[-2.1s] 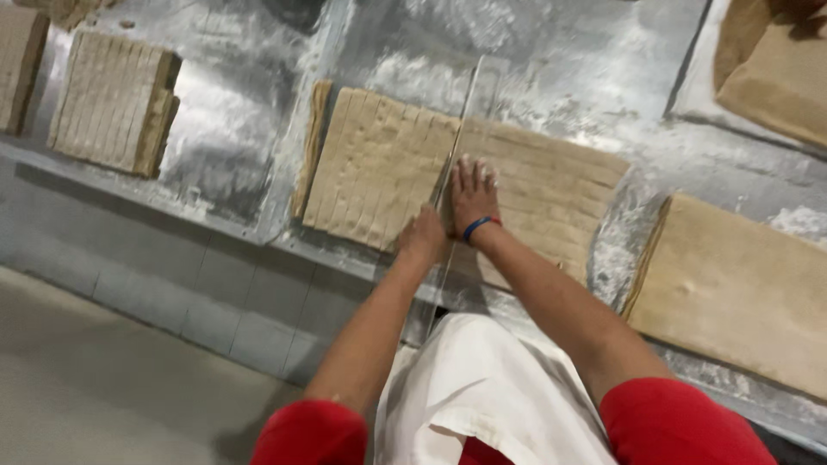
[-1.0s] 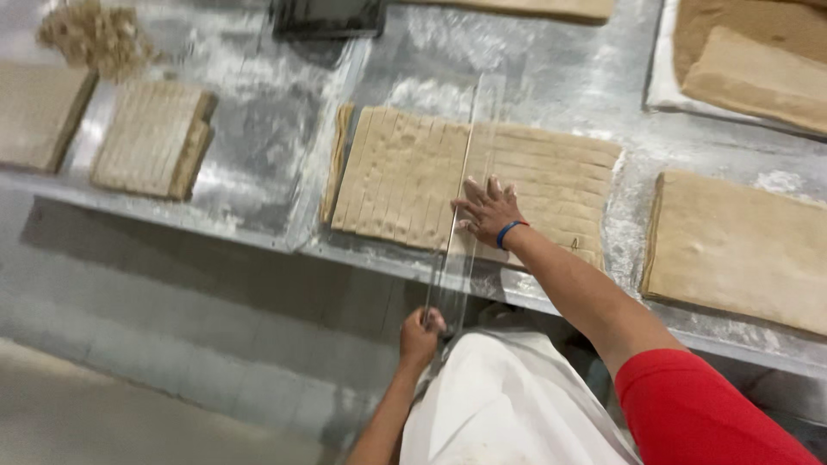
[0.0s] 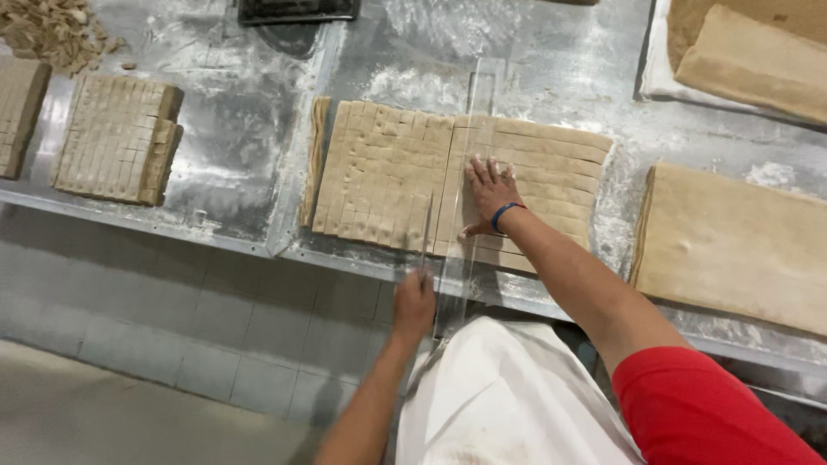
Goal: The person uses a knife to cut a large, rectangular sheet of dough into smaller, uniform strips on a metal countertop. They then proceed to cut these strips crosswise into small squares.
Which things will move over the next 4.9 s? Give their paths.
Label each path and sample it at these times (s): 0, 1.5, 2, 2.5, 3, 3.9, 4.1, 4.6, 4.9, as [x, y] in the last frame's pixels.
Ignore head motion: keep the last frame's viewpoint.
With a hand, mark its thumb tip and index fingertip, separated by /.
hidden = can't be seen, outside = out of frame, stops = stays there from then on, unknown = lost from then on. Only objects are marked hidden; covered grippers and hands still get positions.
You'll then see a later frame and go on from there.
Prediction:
long metal knife: [425, 245] [459, 222] [440, 294] [425, 303] [432, 296] [465, 135] [477, 125] [466, 199] [452, 269]
clear plastic ruler: [470, 198] [488, 176] [480, 187] [479, 222] [483, 215] [479, 204] [488, 198] [488, 191] [483, 209]
left hand: [429, 274]/[427, 279] [453, 257]/[445, 251] [436, 332]/[431, 327] [447, 338]/[443, 331] [453, 334]/[445, 327] [470, 162]/[457, 160] [481, 151]/[472, 150] [464, 226]/[455, 224] [452, 295]/[442, 286]
right hand: [467, 239]/[471, 168] [474, 217]/[476, 167] [463, 247]/[445, 234] [468, 230]/[467, 199] [474, 229]/[474, 186] [472, 243]/[480, 171] [482, 236]/[485, 169] [478, 225]/[487, 162] [466, 253]/[457, 215]

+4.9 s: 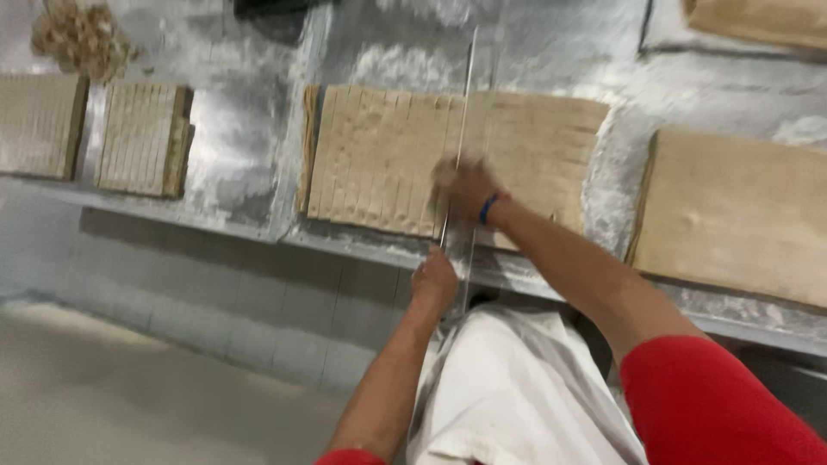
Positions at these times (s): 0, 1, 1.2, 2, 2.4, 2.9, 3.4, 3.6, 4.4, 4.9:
long metal knife: [443, 234] [443, 282] [452, 277] [456, 161] [439, 196] [418, 255] [394, 253] [403, 227] [476, 63] [462, 190]
clear plastic ruler: [470, 171] [481, 197] [486, 189] [490, 185] [486, 170] [469, 175] [447, 172] [454, 171] [493, 157] [489, 155]
left hand: [442, 260]/[434, 251] [458, 318]/[455, 319] [465, 314]/[461, 315] [456, 189]/[449, 193] [463, 233]/[441, 219] [447, 285]/[421, 277] [418, 284]/[402, 280] [414, 262]/[410, 260] [483, 92]/[475, 95] [466, 222]/[460, 217]
right hand: [454, 218]/[444, 179] [471, 205]/[470, 167] [476, 203]/[473, 161] [485, 209]/[489, 147] [476, 203]/[470, 151] [458, 208]/[453, 158] [440, 205]/[433, 158] [448, 205]/[447, 148] [474, 194]/[482, 129] [479, 197]/[485, 126]

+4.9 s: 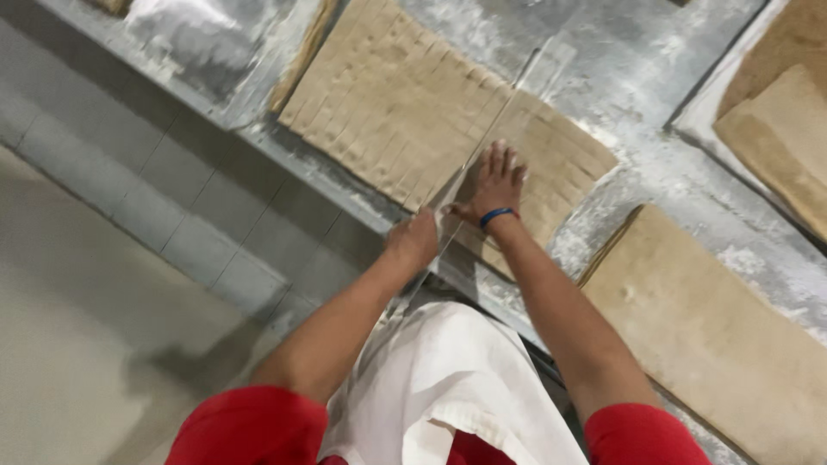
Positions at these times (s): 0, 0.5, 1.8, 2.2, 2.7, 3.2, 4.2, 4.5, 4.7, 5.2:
long metal knife: [441, 196] [393, 258] [381, 278] [450, 178] [512, 115] [464, 199] [371, 295] [384, 285] [386, 283] [441, 193]
clear plastic ruler: [479, 178] [457, 180] [465, 222] [462, 219] [477, 211] [502, 183] [447, 241] [462, 235] [467, 232] [469, 222]
left hand: [430, 228]/[425, 219] [377, 281]/[380, 270] [381, 309]/[372, 309] [437, 206]/[429, 204] [503, 150]/[495, 143] [450, 227]/[445, 219] [376, 332]/[374, 328] [384, 326]/[385, 324] [388, 321]/[386, 320] [436, 223]/[426, 212]
right hand: [451, 210]/[490, 151] [421, 236]/[410, 218] [450, 231]/[481, 182] [448, 242]/[493, 173] [458, 237]/[496, 176] [475, 214]/[516, 157] [434, 241]/[445, 213] [454, 228]/[472, 192] [456, 231]/[475, 188] [445, 245]/[492, 183]

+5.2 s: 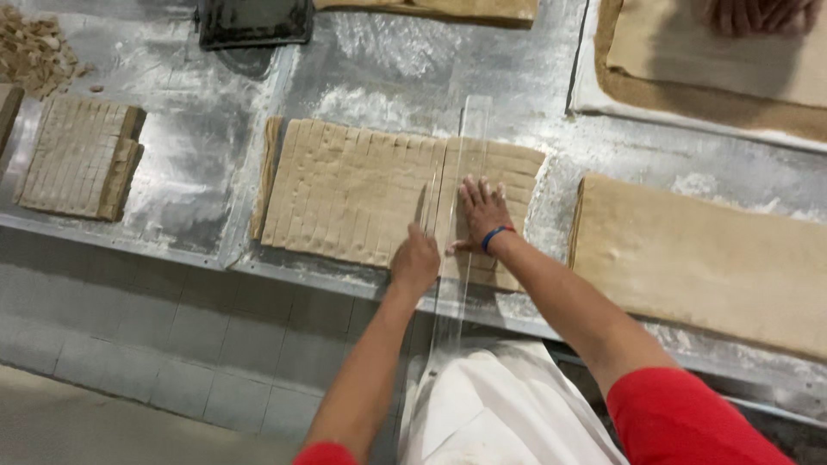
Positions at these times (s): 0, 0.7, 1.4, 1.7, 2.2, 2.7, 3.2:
long metal knife: [425, 212] [462, 132] [442, 281] [435, 332] [412, 343] [423, 331] [420, 275]
clear plastic ruler: [463, 226] [467, 213] [470, 231] [476, 234] [458, 260] [465, 248] [463, 247]
left hand: [432, 237]/[421, 234] [469, 157]/[460, 156] [446, 304]/[439, 301] [428, 365]/[424, 361] [432, 382]/[430, 382] [439, 373]/[437, 371] [424, 313]/[421, 318]
right hand: [451, 254]/[466, 185] [460, 242]/[470, 175] [452, 276]/[436, 261] [459, 273]/[443, 257] [444, 261]/[445, 232] [453, 257]/[453, 214] [461, 267]/[469, 201]

